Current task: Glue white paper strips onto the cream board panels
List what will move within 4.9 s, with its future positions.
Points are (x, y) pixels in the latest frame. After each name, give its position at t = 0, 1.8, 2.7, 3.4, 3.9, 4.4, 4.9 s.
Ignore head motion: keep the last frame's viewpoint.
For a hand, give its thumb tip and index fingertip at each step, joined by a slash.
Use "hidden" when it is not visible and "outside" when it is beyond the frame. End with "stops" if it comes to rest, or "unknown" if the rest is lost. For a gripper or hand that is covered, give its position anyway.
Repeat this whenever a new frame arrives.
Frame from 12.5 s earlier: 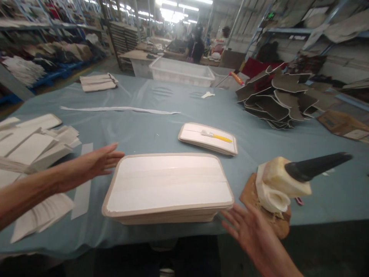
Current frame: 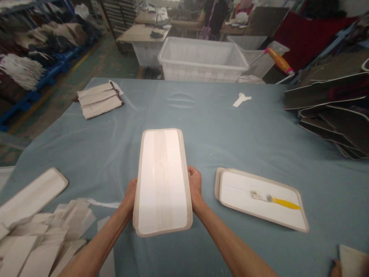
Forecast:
tall stack of cream board panels: (163, 182) (159, 171) stops
short stack of cream board panels: (261, 200) (265, 198) (286, 276) (277, 269) stops
yellow-handled glue brush: (276, 201) (276, 201) (276, 201) (272, 243) outside (290, 271) (284, 264)
single cream board panel: (262, 199) (265, 196) (288, 275) (279, 268) stops
left hand: (151, 177)/(151, 182) (248, 213)/(247, 216) outside/(259, 268) outside outside/(255, 273) outside/(255, 272) outside/(257, 275)
right hand: (181, 164)/(182, 174) (247, 169)/(246, 171) (277, 222)/(265, 219) (300, 265)/(295, 257) outside unknown

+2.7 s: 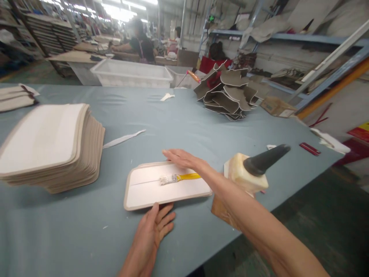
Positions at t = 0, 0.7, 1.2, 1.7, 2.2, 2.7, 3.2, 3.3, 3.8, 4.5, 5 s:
yellow-handled glue brush: (180, 178) (176, 180) (177, 186) (170, 179) (162, 172) (154, 175) (197, 168) (205, 168) (214, 167) (263, 183) (250, 195)
left hand: (157, 203)/(165, 201) (154, 227)/(156, 216) (155, 223)/(153, 201) (147, 219)/(153, 199) (149, 219)/(153, 201) (149, 218)/(153, 200) (153, 216)/(153, 199) (154, 215)/(153, 199) (155, 214)/(153, 198) (165, 203)/(166, 192) (155, 206)/(157, 206)
right hand: (162, 152)/(165, 160) (188, 181)/(187, 180) (178, 191)/(187, 187) unknown

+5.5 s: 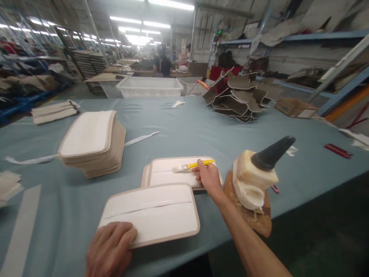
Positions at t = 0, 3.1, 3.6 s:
single cream board panel: (150, 214) (153, 240) (153, 240)
white paper strip: (23, 229) hidden outside

